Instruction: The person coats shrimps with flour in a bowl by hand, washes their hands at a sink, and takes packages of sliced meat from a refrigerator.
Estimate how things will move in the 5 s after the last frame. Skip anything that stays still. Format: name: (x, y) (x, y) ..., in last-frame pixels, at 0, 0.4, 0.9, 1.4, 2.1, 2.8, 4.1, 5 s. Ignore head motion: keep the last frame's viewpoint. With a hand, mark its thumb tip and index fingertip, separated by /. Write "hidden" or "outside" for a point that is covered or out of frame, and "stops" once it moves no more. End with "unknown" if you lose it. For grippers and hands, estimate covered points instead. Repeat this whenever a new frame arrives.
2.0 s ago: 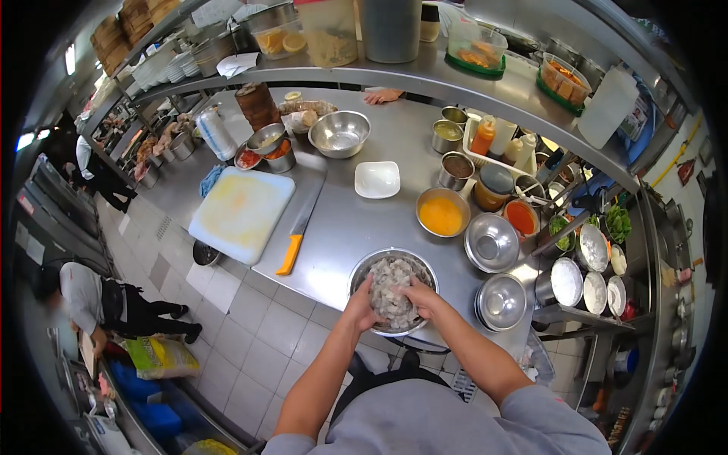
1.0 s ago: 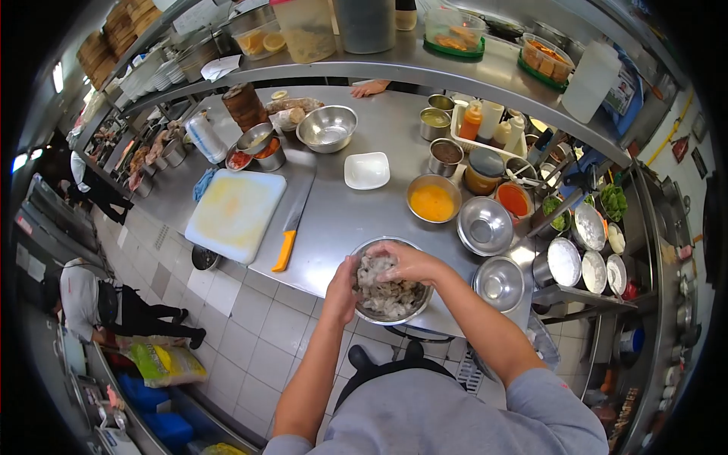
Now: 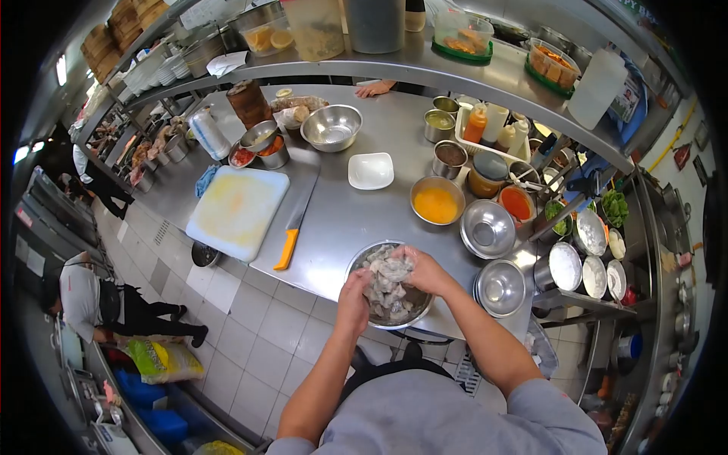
left hand: (367, 276)/(370, 269) (362, 278)/(366, 275) (366, 277)/(381, 271) (359, 252)/(379, 257) (378, 258)/(389, 265) (359, 268)/(373, 277) (358, 282)/(370, 284) (384, 296)/(387, 285)
right hand: (399, 274)/(395, 252) (386, 277)/(378, 255) (385, 276)/(379, 270) (398, 263)/(390, 246) (394, 274)/(399, 269) (406, 269)/(392, 256) (387, 252)/(392, 250) (391, 261)/(383, 259)

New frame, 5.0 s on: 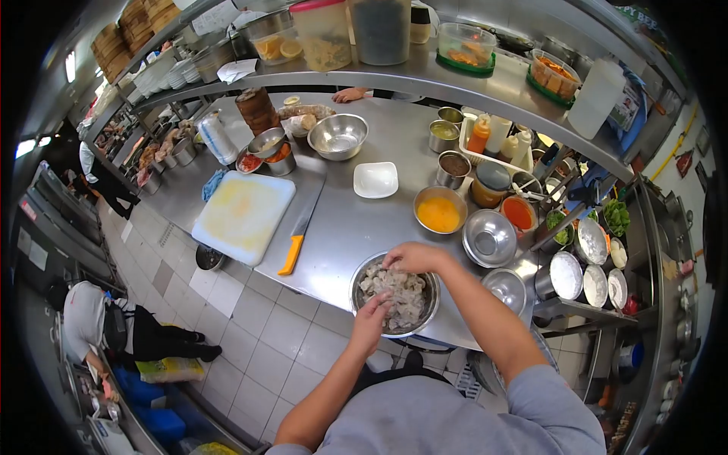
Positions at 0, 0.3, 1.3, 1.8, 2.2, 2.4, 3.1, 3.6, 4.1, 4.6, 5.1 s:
bunch of raw peeled shrimp: (394, 292) (390, 308) (391, 297) (391, 296) (393, 298) (393, 299) (398, 288) (390, 295) (388, 296) (388, 295) (395, 294)
left hand: (386, 303)/(390, 292) (359, 295)/(357, 289) (370, 269)/(386, 275) (355, 270)/(376, 269) (370, 291)/(384, 290) (376, 287)/(395, 284) (369, 274)/(382, 270) (379, 267)/(384, 270) (376, 275)/(392, 279) (369, 268)/(386, 272) (369, 284)/(374, 277)
right hand: (394, 268)/(386, 266) (371, 293)/(367, 284) (384, 308)/(393, 281) (408, 296)/(389, 282) (391, 282)/(397, 269) (387, 282)/(388, 281) (405, 287)/(393, 264) (401, 299)/(399, 275) (398, 295)/(396, 286) (412, 291)/(396, 264) (401, 279)/(390, 265)

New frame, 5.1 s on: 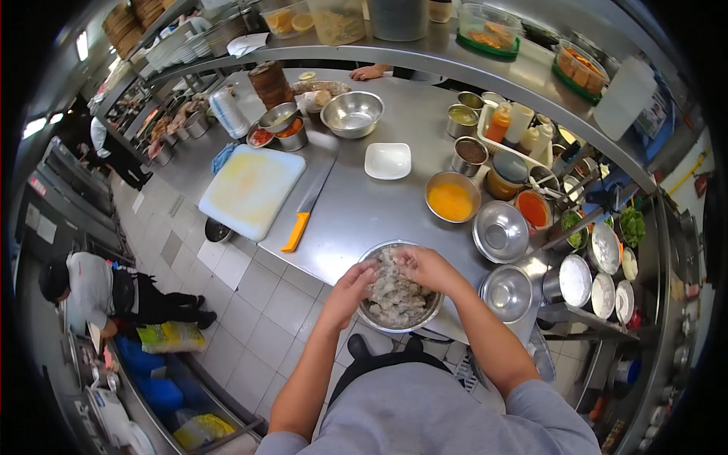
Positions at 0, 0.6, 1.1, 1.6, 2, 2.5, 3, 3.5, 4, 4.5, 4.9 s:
steel mixing bowl of shrimp: (400, 287) (396, 288) (406, 287) (294, 238) (197, 180) (213, 135) (219, 131) (219, 131) (219, 131) hidden hidden
bunch of raw peeled shrimp: (394, 284) (392, 287) (399, 287) (288, 238) (195, 179) (213, 135) (220, 131) (220, 131) (220, 131) hidden hidden
left hand: (370, 269)/(376, 262) (342, 280)/(349, 270) (225, 306)/(236, 300) (186, 303)/(195, 298) (156, 296)/(163, 295) (151, 289)/(158, 287) (163, 189)/(172, 188) (188, 170)/(198, 172) (217, 215)/(229, 223) (310, 313)/(319, 322) (444, 381)/(445, 387)
right hand: (404, 267)/(393, 250) (425, 273)/(426, 258) (427, 316)/(430, 308) (315, 259)/(318, 245) (213, 178)/(214, 175) (219, 138)/(224, 137) (200, 159)/(203, 158) (226, 240)/(234, 241) (279, 357)/(284, 358) (338, 409)/(342, 406) outside

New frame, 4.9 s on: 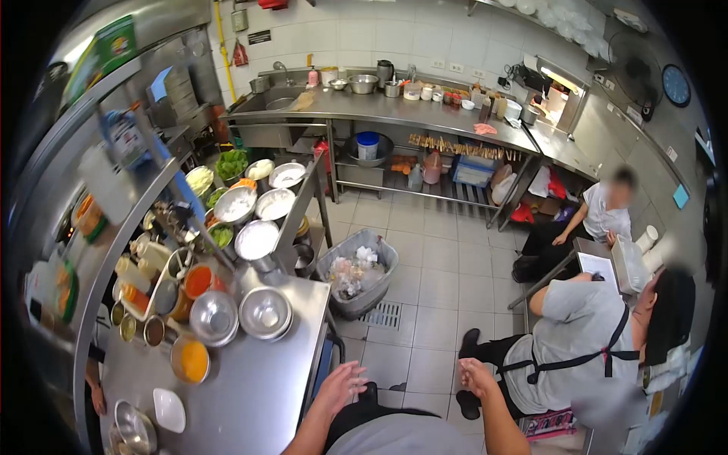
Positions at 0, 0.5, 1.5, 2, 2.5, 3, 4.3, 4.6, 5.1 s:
left hand: (346, 364)/(355, 359) (384, 245)/(381, 247) (375, 184)/(371, 188) (325, 170)/(323, 176) (273, 154)/(273, 159) (239, 128)/(237, 132) (287, 129)/(288, 132) (286, 119)/(286, 122) (285, 80)/(288, 80)
right hand: (462, 359)/(461, 361) (455, 251)/(451, 253) (427, 132)/(426, 134) (361, 98)/(360, 99) (286, 109)/(283, 113) (281, 98)/(281, 98) (284, 85)/(287, 84) (286, 109)/(290, 114) (281, 82)/(282, 84)

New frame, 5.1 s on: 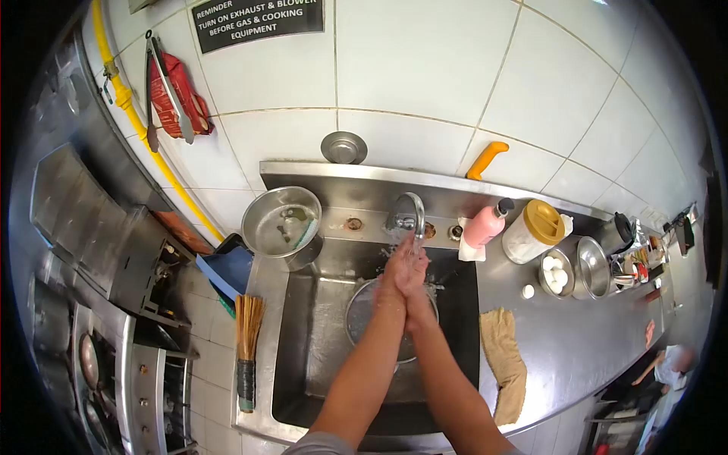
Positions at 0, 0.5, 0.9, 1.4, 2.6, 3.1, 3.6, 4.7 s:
left hand: (404, 235)/(413, 235) (398, 245)/(407, 249) (408, 245)/(411, 254) (395, 235)/(412, 228) (416, 254)/(421, 248) (426, 262)/(424, 261) (397, 240)/(402, 245) (522, 377)/(526, 378)
right hand: (408, 268)/(399, 260) (398, 253)/(393, 255) (411, 254)/(404, 251) (403, 248)/(391, 246) (416, 243)/(401, 249) (386, 252)/(388, 254) (412, 374)/(406, 357) (530, 450)/(535, 444)

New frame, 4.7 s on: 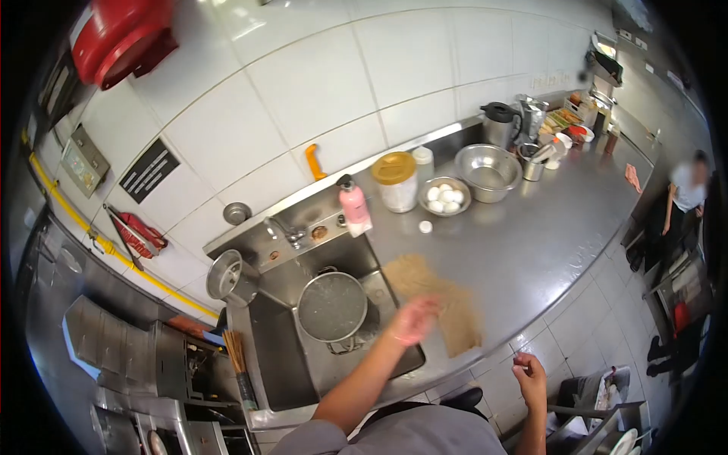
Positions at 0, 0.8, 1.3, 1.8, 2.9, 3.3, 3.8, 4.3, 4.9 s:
left hand: (424, 297)/(432, 296) (629, 347)/(626, 350) (673, 304)/(672, 305) (678, 323)/(679, 319) unknown
right hand: (514, 366)/(520, 357) (633, 339)/(625, 337) (654, 353)/(647, 359) (629, 387)/(620, 392) (642, 415)/(644, 411) unknown

